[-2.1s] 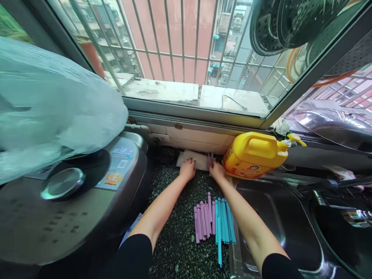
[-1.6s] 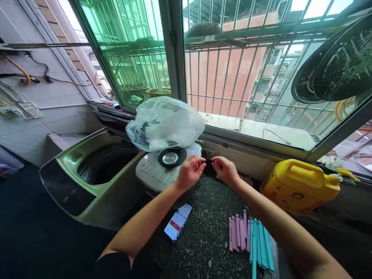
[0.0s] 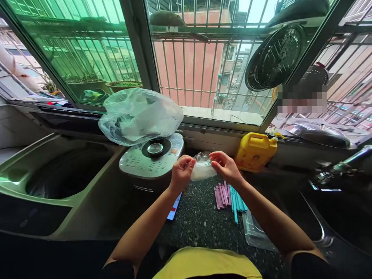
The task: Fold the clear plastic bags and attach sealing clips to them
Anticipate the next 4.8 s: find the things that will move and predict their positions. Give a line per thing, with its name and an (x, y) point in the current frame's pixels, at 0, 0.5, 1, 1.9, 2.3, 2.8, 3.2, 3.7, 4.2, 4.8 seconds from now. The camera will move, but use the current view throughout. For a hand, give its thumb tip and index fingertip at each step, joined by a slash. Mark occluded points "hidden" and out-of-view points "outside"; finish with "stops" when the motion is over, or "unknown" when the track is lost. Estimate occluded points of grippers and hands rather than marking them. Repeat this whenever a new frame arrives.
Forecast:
small clear plastic bag: (203, 167) (222, 180) (217, 194) (213, 206) (214, 200) (224, 193) (229, 200) (220, 193) (223, 192) (226, 191)
left hand: (195, 160)/(196, 166) (208, 179)/(204, 173) (202, 185)/(201, 191) (202, 192)/(200, 202) (197, 191)/(196, 202) (205, 187)/(203, 182) (227, 187)/(225, 191) (209, 183)/(209, 183) (207, 183)/(204, 179) (204, 184)/(204, 188)
right hand: (209, 161)/(209, 158) (233, 178)/(234, 183) (231, 185)/(237, 192) (226, 202)/(227, 192) (224, 199)/(225, 203) (235, 188)/(236, 196) (232, 188)/(237, 195) (229, 190)/(232, 194) (233, 182)/(234, 187) (241, 176)/(241, 179)

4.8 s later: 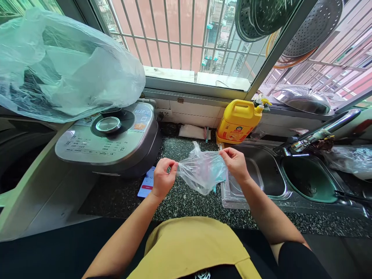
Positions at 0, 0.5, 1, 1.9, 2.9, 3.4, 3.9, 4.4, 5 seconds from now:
small clear plastic bag: (201, 169) (203, 163) (204, 167) (211, 161) (197, 153) (192, 157) (193, 163) (196, 182) (192, 177)
left hand: (177, 163)/(177, 168) (175, 178)/(175, 175) (201, 153)/(198, 156) (183, 166)/(181, 167) (187, 153)/(189, 157) (174, 149)/(172, 140) (191, 145)/(184, 150) (169, 162)/(166, 168) (165, 167)/(164, 171)
right hand: (219, 151)/(220, 155) (229, 148)/(228, 150) (226, 158)/(226, 156) (231, 146)/(227, 148) (240, 143)/(226, 134) (206, 153)/(207, 157) (202, 165)/(205, 162) (214, 169)/(215, 172) (217, 169)/(219, 169)

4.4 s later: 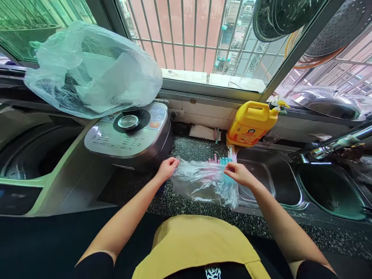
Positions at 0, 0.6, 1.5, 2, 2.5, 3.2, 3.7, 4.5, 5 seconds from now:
small clear plastic bag: (205, 181) (201, 177) (216, 167) (206, 167) (207, 162) (223, 160) (223, 165) (227, 163) (226, 164)
left hand: (179, 160)/(175, 166) (175, 165)/(174, 169) (220, 161)/(212, 160) (216, 151)/(210, 152) (217, 148)/(207, 148) (207, 164)/(201, 164) (202, 165)/(206, 161) (207, 163)/(208, 158) (195, 177)/(192, 178)
right hand: (223, 171)/(224, 173) (225, 170)/(228, 171) (222, 163)/(222, 161) (220, 162)/(220, 163) (223, 161)/(223, 153) (232, 149)/(232, 152) (236, 145)/(235, 148) (239, 140)/(240, 145) (240, 150)/(241, 152)

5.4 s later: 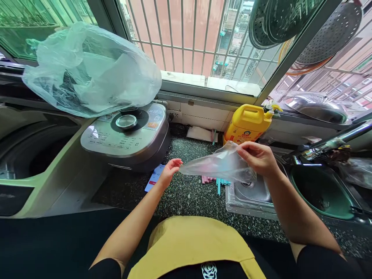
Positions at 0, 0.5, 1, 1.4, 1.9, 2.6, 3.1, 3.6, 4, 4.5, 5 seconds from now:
small clear plastic bag: (220, 164) (214, 165) (208, 159) (207, 160) (213, 162) (216, 168) (216, 160) (215, 158) (218, 160) (222, 154) (219, 157)
left hand: (180, 166)/(182, 161) (210, 152)/(209, 154) (202, 146)/(201, 148) (200, 152)/(198, 150) (208, 146)/(210, 154) (220, 147)/(217, 150) (211, 152)/(214, 154) (194, 154)/(195, 157) (198, 158)/(198, 157) (192, 157)/(189, 160) (189, 158)/(188, 155)
right hand: (237, 152)/(236, 155) (230, 165)/(227, 168) (226, 170)/(221, 170) (231, 157)/(228, 159) (232, 143)/(229, 147) (219, 148)/(218, 146) (221, 142)/(223, 147) (232, 141)/(231, 145) (240, 137)/(238, 140) (255, 135)/(253, 137) (251, 136)/(250, 139)

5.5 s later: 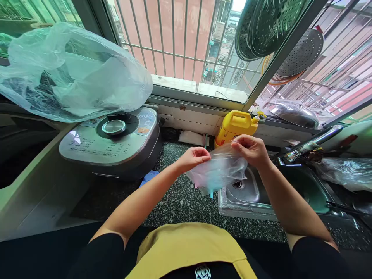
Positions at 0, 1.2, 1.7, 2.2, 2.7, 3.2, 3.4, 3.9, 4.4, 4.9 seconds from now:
small clear plastic bag: (219, 169) (192, 164) (194, 156) (203, 159) (201, 164) (201, 164) (200, 170) (204, 171) (198, 164) (199, 161)
left hand: (215, 159)/(210, 159) (189, 142)/(186, 144) (198, 147)/(194, 147) (186, 170)/(185, 169) (181, 170)/(177, 173) (170, 171)/(169, 174) (167, 181)/(166, 179) (182, 170)/(180, 159) (197, 152)/(198, 152) (192, 150)/(190, 149)
right hand: (230, 145)/(232, 147) (211, 160)/(209, 154) (197, 156)/(198, 148) (211, 149)/(212, 151) (218, 142)/(219, 144) (222, 151)/(221, 151) (219, 154)/(218, 154) (217, 155)/(216, 156) (211, 170)/(208, 171) (215, 164)/(213, 166)

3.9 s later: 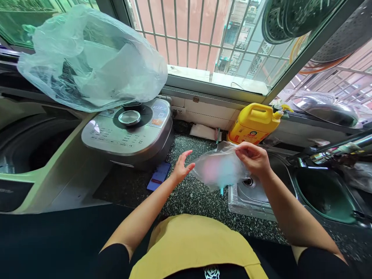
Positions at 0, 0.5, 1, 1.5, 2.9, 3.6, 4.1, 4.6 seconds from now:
small clear plastic bag: (219, 167) (212, 159) (214, 156) (222, 157) (214, 158) (205, 177) (216, 177) (212, 169)
left hand: (195, 163)/(193, 152) (211, 146)/(212, 147) (206, 144)/(204, 143) (203, 157)/(199, 158) (215, 162)/(210, 161) (197, 168)/(199, 169) (217, 170)/(218, 165) (206, 159)/(205, 162)
right hand: (235, 152)/(234, 152) (226, 167)/(224, 167) (231, 161)/(229, 162) (243, 146)/(243, 147) (210, 174)/(207, 171) (219, 166)/(220, 167) (219, 161)/(212, 156) unknown

